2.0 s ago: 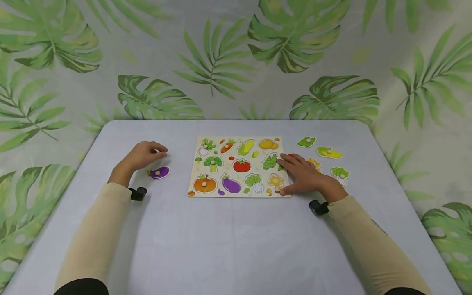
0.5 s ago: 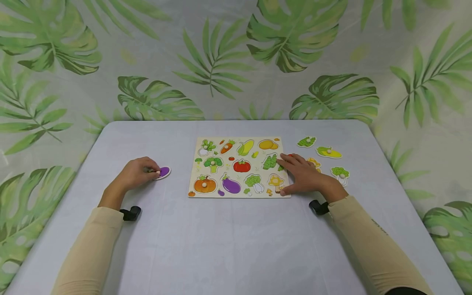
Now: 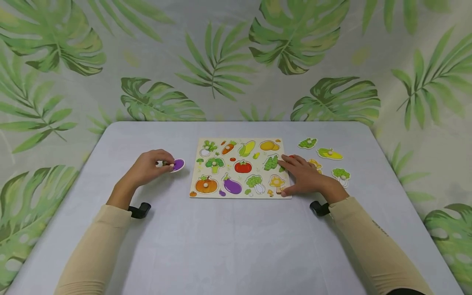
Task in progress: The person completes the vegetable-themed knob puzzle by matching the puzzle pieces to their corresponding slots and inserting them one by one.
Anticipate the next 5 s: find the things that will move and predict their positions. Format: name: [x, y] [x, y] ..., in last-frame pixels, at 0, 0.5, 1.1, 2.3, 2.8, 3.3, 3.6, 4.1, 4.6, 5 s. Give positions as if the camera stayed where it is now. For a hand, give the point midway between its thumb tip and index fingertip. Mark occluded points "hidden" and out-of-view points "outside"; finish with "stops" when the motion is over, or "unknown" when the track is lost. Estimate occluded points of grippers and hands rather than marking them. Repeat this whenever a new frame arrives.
purple eggplant puzzle piece: [174, 166] [195, 172] [217, 180] [232, 187] stops
left hand: [179, 166] [199, 172] [220, 180] [236, 187] [236, 186] [236, 187] [237, 187] [237, 186] [227, 182] [195, 180]

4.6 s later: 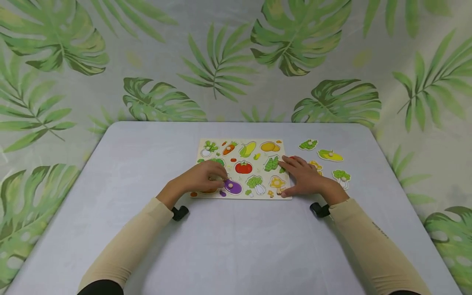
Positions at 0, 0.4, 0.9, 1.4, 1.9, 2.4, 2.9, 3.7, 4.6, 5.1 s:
green pea pod puzzle piece: [308, 145] [308, 145] [308, 145] [308, 145] [308, 145] [308, 145] [308, 145] [307, 145] [305, 146] [297, 149]
left hand: [228, 183] [196, 180] [201, 184] stops

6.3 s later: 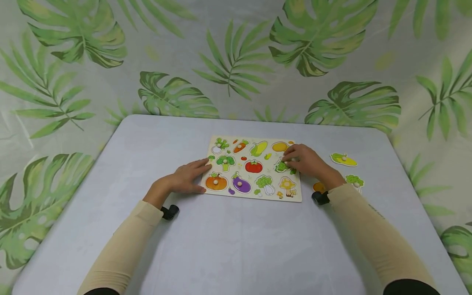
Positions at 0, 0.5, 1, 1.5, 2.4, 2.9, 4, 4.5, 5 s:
yellow corn puzzle piece: [344, 160] [344, 160] [344, 160] [344, 160] [344, 160] [344, 159] [341, 159] [340, 159] [330, 157]
right hand: [287, 163] [284, 163] [284, 164] [297, 158] [343, 157] [344, 159] [342, 159] [341, 159] [330, 156]

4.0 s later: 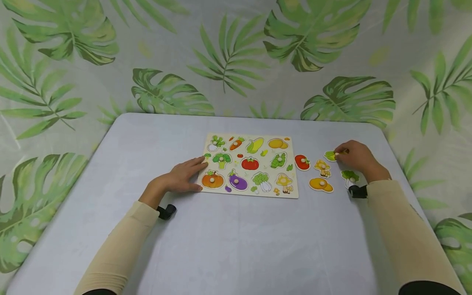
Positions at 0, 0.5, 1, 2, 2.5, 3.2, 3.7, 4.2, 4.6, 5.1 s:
yellow corn puzzle piece: [336, 154] [336, 154] [325, 152] [297, 145] [284, 142] [264, 144] [257, 146] stops
right hand: [337, 155] [337, 154] [326, 151] [298, 145] [285, 142] [266, 143] [261, 144] [257, 144] stops

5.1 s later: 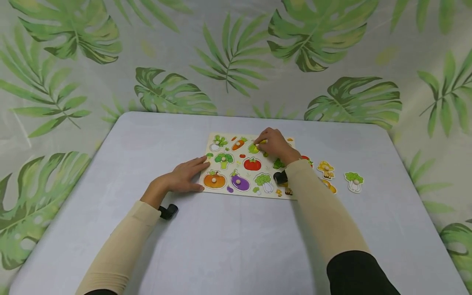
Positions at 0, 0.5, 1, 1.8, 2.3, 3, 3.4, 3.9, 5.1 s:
green and white cabbage puzzle piece: [354, 182] [354, 182] [354, 182] [354, 182] [354, 182] [354, 183] [354, 183] [352, 181] [315, 170]
right hand: [259, 145] [270, 140] [305, 153] [359, 177] [355, 183] [354, 185] [355, 185] [354, 181] [317, 172]

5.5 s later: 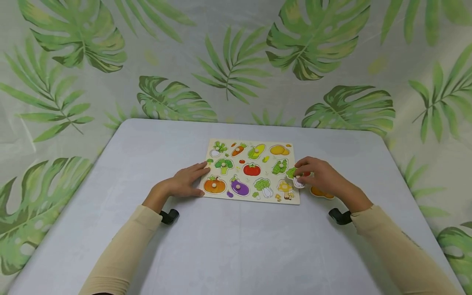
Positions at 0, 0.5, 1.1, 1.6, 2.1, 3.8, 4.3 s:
green and white cabbage puzzle piece: [296, 177] [278, 183] [265, 187] stops
right hand: [298, 178] [280, 185] [267, 189] [266, 189] [266, 189] [274, 182] [307, 174]

